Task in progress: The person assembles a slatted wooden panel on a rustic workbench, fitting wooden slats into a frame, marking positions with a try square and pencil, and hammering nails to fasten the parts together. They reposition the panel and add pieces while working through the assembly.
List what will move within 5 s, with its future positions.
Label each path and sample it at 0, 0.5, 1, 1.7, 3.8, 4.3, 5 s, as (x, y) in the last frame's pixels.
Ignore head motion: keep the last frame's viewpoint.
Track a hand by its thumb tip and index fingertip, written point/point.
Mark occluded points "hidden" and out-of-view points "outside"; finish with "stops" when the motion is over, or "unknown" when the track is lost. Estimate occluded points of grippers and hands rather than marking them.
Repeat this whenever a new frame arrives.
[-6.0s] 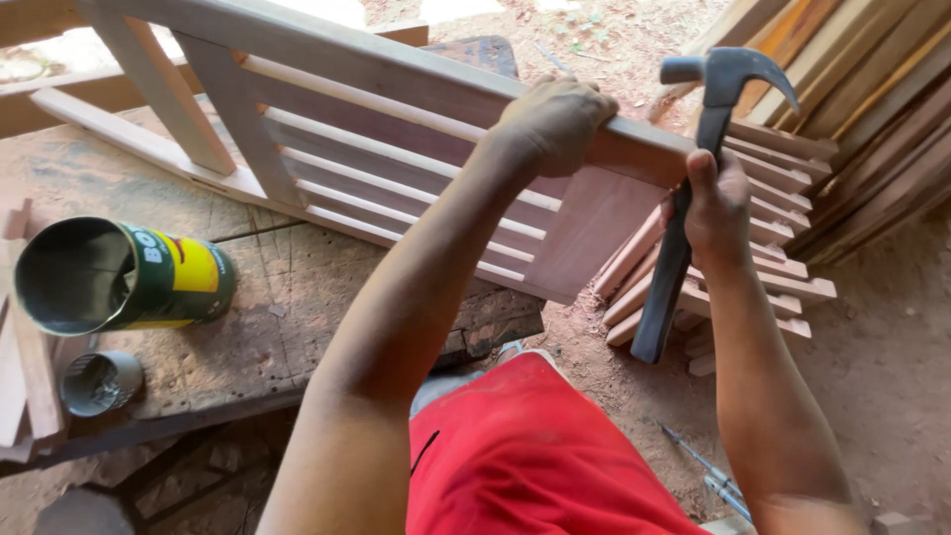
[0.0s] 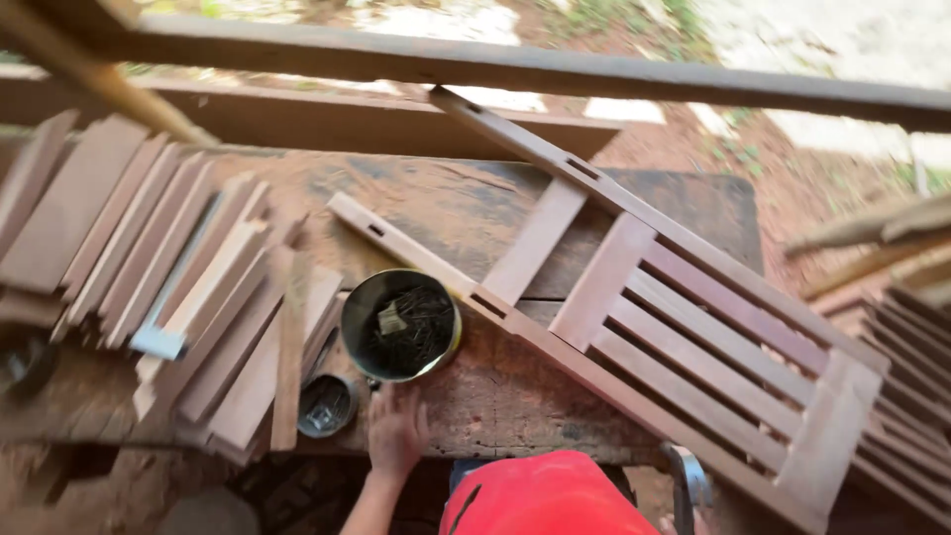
slatted wooden frame: (654, 320) (671, 316) (661, 313) (452, 138) stops
claw hammer: hidden hidden (664, 504) (634, 337) hidden hidden (521, 307)
green and yellow can of nails: (401, 324) (401, 324) (401, 324) (401, 324) outside (14, 522) (24, 395)
left hand: (422, 406)/(412, 388) (551, 362)/(561, 320) (523, 344)/(535, 326) (537, 444)/(542, 413) outside (77, 502)/outside (93, 404)/(69, 413)

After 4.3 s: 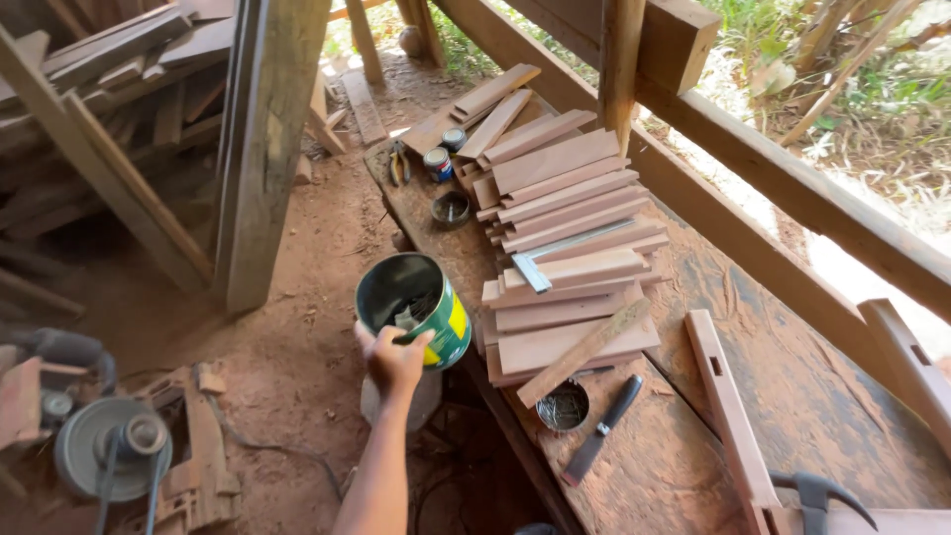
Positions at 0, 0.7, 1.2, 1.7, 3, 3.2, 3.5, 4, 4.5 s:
slatted wooden frame: (909, 372) (909, 372) (909, 372) outside outside stops
green and yellow can of nails: (413, 309) (455, 237) stops
short wooden board with tenons: (884, 523) (884, 523) (884, 523) (884, 523) (832, 529) outside (796, 513) (666, 430) (627, 463)
left hand: (437, 331)/(407, 330) (488, 291)/(477, 283) outside/(646, 526) (723, 463)/(723, 442) (737, 520)/(763, 467) outside/(761, 490) (716, 509)/(733, 460) (615, 464)/(662, 490) (589, 471)/(631, 513)

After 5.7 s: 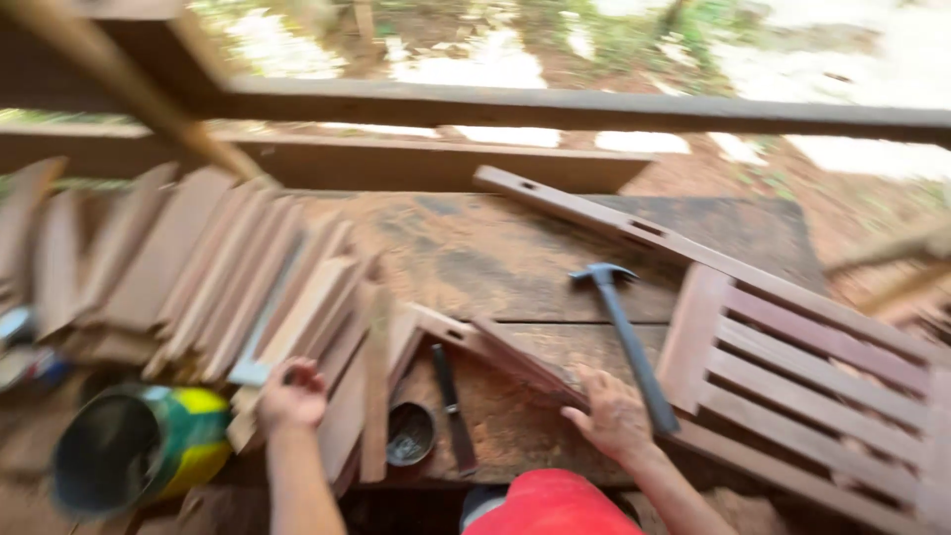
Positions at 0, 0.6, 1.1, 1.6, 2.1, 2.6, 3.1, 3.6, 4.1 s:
claw hammer: (627, 334) (627, 334) (604, 268) (544, 248) stops
short wooden board with tenons: (528, 364) (528, 364) (528, 364) (528, 364) (528, 364) (528, 364) (528, 364) (528, 364) (512, 326)
metal try square: (267, 312) (373, 262) (533, 309) (624, 296) (693, 307) (704, 339) (715, 370) (723, 328) (719, 326)
left hand: (281, 365)/(292, 361) (451, 400)/(462, 379) (651, 430)/(637, 408) (725, 431)/(715, 413) (597, 436)/(586, 417) (414, 337)/(405, 327) (410, 340)/(406, 343) (453, 303)/(448, 290) (648, 367)/(632, 347)
right hand: (569, 407)/(586, 364) (649, 407)/(662, 376) (724, 326)/(712, 309) unknown

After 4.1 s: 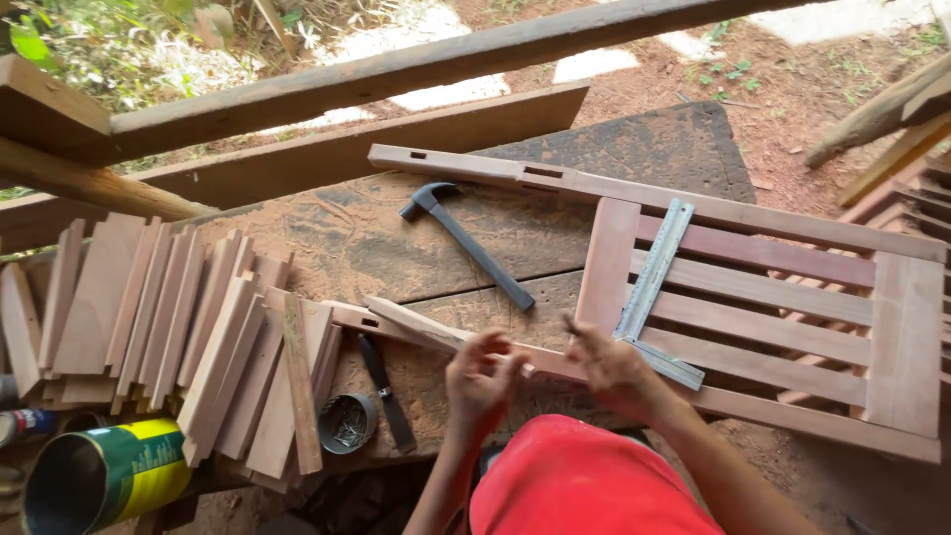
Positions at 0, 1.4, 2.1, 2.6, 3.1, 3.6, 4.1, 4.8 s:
short wooden board with tenons: (438, 331) (496, 290) (541, 268) (544, 272) (539, 279) (540, 292) stops
marking pen: (571, 325) (634, 334) (591, 380) (618, 357) (709, 330) (666, 266) (669, 297) (645, 310)
left hand: (524, 353)/(506, 336) (462, 274)/(479, 264) (607, 270)/(567, 232) (581, 278)/(576, 250) (589, 251)/(579, 241) (579, 284)/(573, 278) (575, 290)/(569, 275) (541, 257)/(543, 247)
right hand: (579, 363)/(559, 337) (614, 342)/(601, 327) (588, 378)/(589, 356) (608, 361)/(617, 341) (696, 329)/(707, 318) (657, 270)/(659, 258) (662, 301)/(663, 295) (636, 308)/(651, 285)

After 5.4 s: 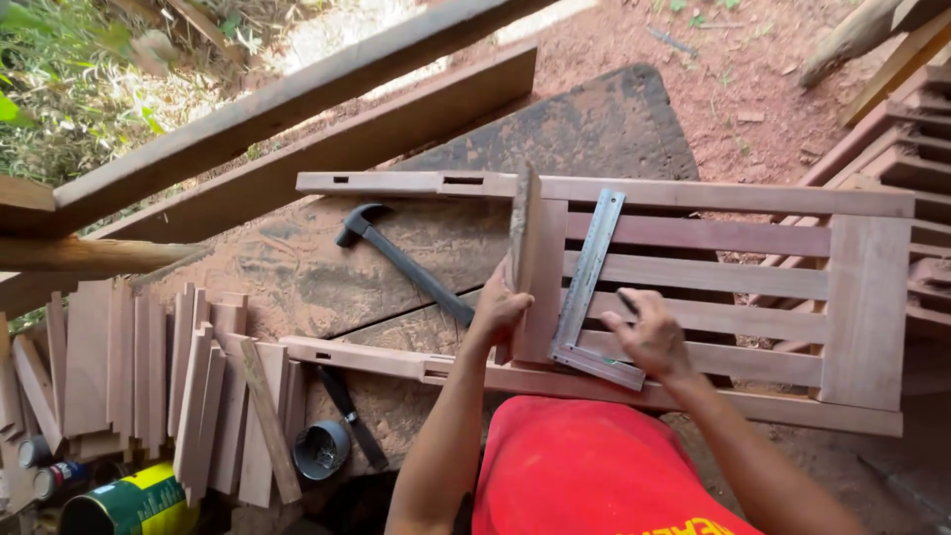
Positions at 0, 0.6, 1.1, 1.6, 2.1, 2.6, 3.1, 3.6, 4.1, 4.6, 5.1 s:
short wooden board with tenons: (522, 256) (523, 265) (526, 262) (528, 261) (523, 264) (510, 275) (498, 273) (496, 263) (497, 268) (498, 260) (498, 258)
marking pen: (629, 303) (650, 308) (539, 385) (539, 387) (538, 393) (586, 378) (619, 283) (569, 224) (561, 221) stops
left hand: (537, 302)/(517, 256) (534, 305)/(519, 257) (532, 303)/(520, 259) (530, 309)/(519, 265) (527, 311)/(516, 266) (505, 316)/(502, 271) (500, 312)/(489, 274) (499, 314)/(490, 277) (498, 318)/(490, 283) (501, 308)/(494, 274) (502, 306)/(497, 273)
right hand: (602, 318)/(618, 294) (635, 323)/(646, 303) (537, 388)/(531, 362) (540, 381)/(526, 361) (547, 386)/(532, 368) (595, 378)/(589, 346) (609, 280)/(604, 262) (550, 215)/(548, 210) (544, 210)/(541, 209) stops

